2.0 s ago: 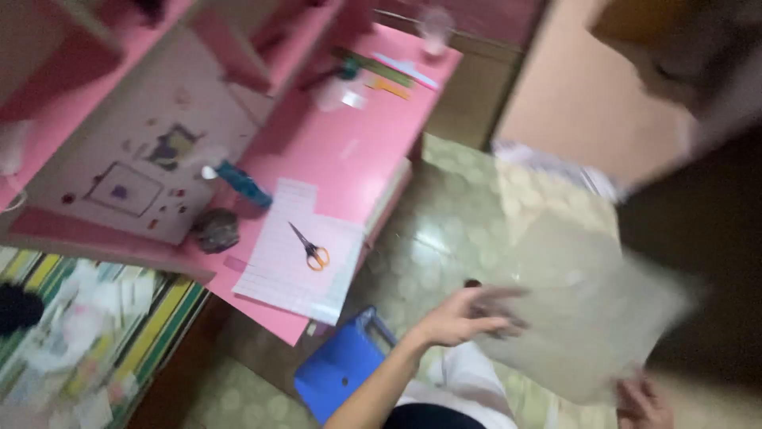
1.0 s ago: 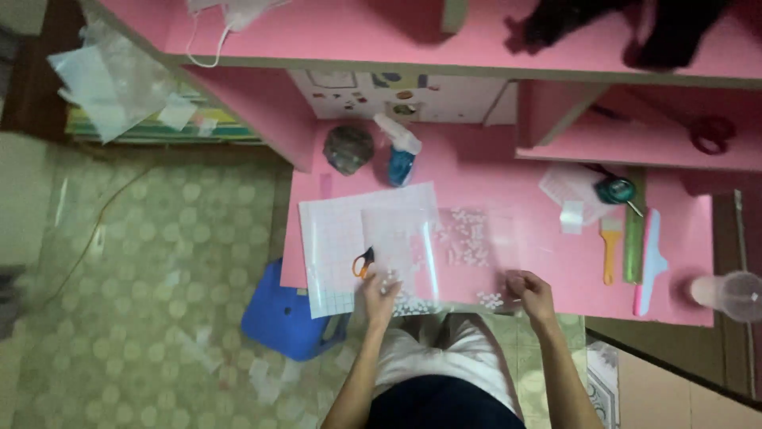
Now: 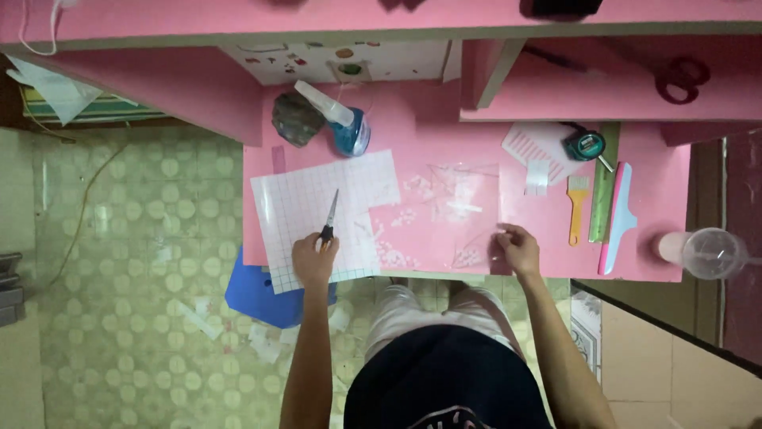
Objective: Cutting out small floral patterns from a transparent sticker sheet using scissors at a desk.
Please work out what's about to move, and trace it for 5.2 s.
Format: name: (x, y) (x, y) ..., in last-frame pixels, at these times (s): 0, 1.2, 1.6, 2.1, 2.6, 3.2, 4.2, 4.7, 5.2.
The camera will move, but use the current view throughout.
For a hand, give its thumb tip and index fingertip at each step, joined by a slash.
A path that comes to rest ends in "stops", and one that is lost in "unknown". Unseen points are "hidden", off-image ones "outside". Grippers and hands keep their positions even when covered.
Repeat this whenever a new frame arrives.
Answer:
transparent floral sticker sheet: (429, 217) (440, 212) (440, 212) (429, 210) (443, 255) (452, 254) (434, 238) (442, 244) (447, 240)
orange-handled scissors: (327, 230) (430, 249) (456, 261) (495, 290) (552, 295) (499, 283) (474, 350) (476, 336) (476, 334)
left hand: (338, 239)/(322, 236) (442, 263)/(432, 251) (432, 252)/(413, 240) (398, 230)/(355, 222) (406, 326)/(413, 329) (435, 341)/(395, 326) (447, 289)/(431, 281) (460, 304)/(436, 281) (458, 293)/(452, 290)
right hand: (498, 233)/(500, 223) (441, 271)/(439, 266) (447, 284)/(449, 286) (486, 293)/(469, 303) (544, 305)/(504, 300) (463, 283)/(471, 281) (460, 347)/(461, 369) (459, 331)/(461, 362) (460, 330)/(464, 362)

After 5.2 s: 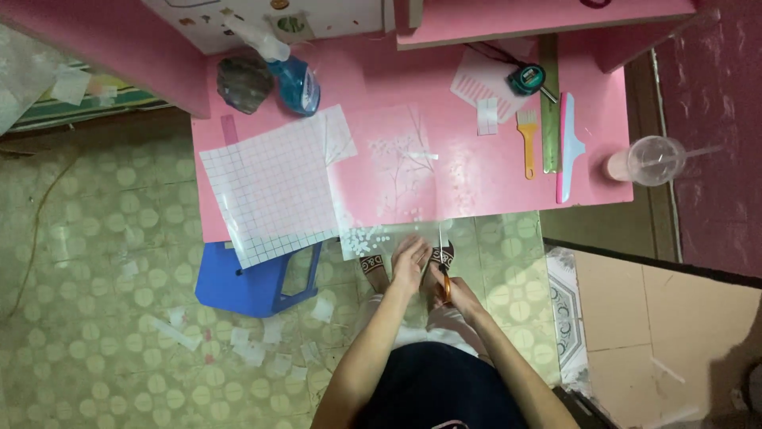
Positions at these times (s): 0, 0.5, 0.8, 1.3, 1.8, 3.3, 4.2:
left hand: (423, 236)/(418, 237) (427, 246)/(413, 246) (427, 243)/(415, 245) (432, 244)/(416, 245) (434, 247)/(419, 244) (438, 246)/(422, 247) (426, 243)/(425, 247)

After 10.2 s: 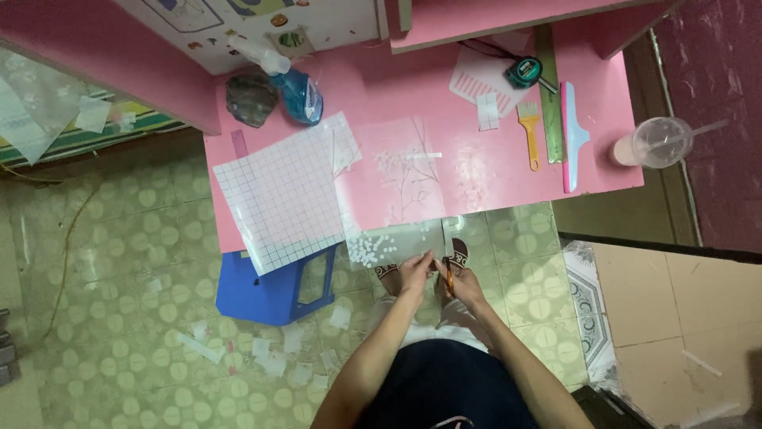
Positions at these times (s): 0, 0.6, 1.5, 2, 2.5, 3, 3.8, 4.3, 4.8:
transparent floral sticker sheet: (408, 189) (409, 193) (406, 195) (405, 196) (403, 199) (402, 200) (402, 202) stops
left hand: (433, 251)/(431, 257) (431, 254)/(431, 258) (431, 255)/(431, 259) (430, 258)/(430, 262) (428, 264)/(428, 267) (428, 265)/(428, 270) (430, 267)/(430, 273) stops

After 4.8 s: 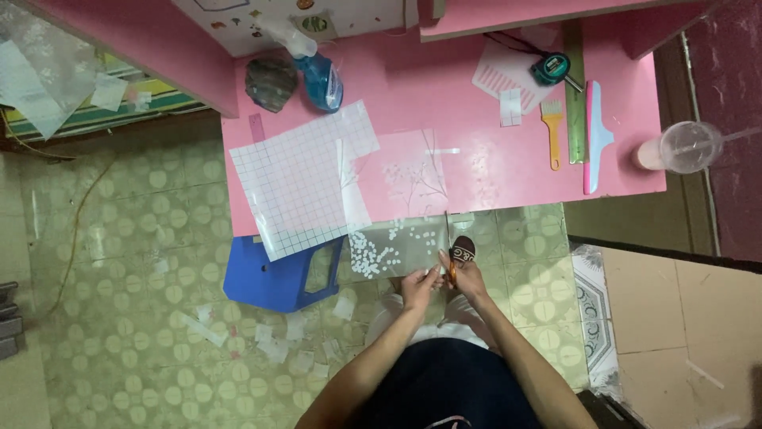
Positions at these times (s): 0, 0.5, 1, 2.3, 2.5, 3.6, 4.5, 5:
orange-handled scissors: (450, 253) (450, 250) (449, 250) (451, 247) (451, 243) (450, 239) stops
right hand: (437, 253)/(446, 281) (437, 253)/(445, 280) (435, 252)/(445, 277) (438, 248)/(449, 273) (438, 247)/(448, 270) (435, 241)/(448, 264) (433, 240)/(446, 259) (433, 237)/(448, 258)

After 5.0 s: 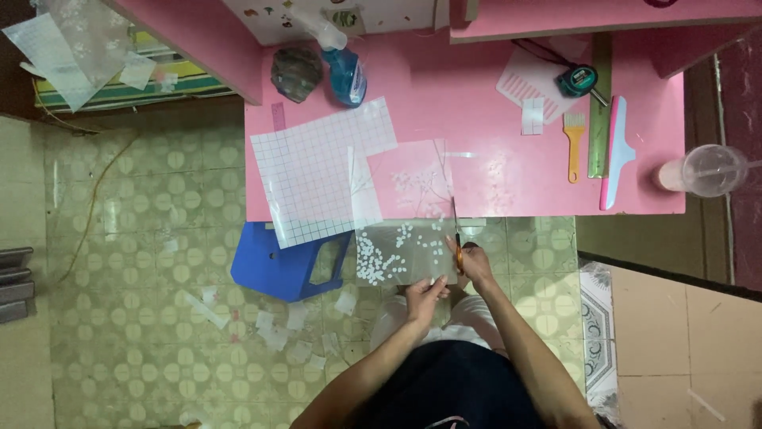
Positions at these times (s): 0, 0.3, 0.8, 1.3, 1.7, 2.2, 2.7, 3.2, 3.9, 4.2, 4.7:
transparent floral sticker sheet: (420, 211) (419, 211) (420, 210) (420, 211) (420, 211) (421, 212) (420, 213) (420, 213) (419, 211) (418, 212) (413, 198)
orange-handled scissors: (457, 238) (456, 237) (458, 233) (458, 232) (458, 228) (458, 225) (459, 223) (459, 217) (457, 211) (458, 211) (542, 215)
left hand: (446, 278)/(446, 285) (446, 278)/(446, 286) (448, 279)/(447, 287) (447, 278)/(446, 287) (448, 279)/(446, 286) (450, 279)/(447, 288) (449, 281)/(447, 291) (450, 282)/(448, 290) (449, 280)/(447, 287) (447, 281)/(446, 286) (447, 260)/(446, 263)
right hand: (444, 239)/(457, 261) (444, 237)/(456, 260) (445, 234)/(456, 258) (444, 232)/(456, 257) (445, 228)/(455, 253) (445, 224)/(454, 250) (445, 222)/(454, 248) (444, 217)/(455, 244) (446, 210)/(455, 235) (445, 207)/(455, 233) (528, 210)/(523, 234)

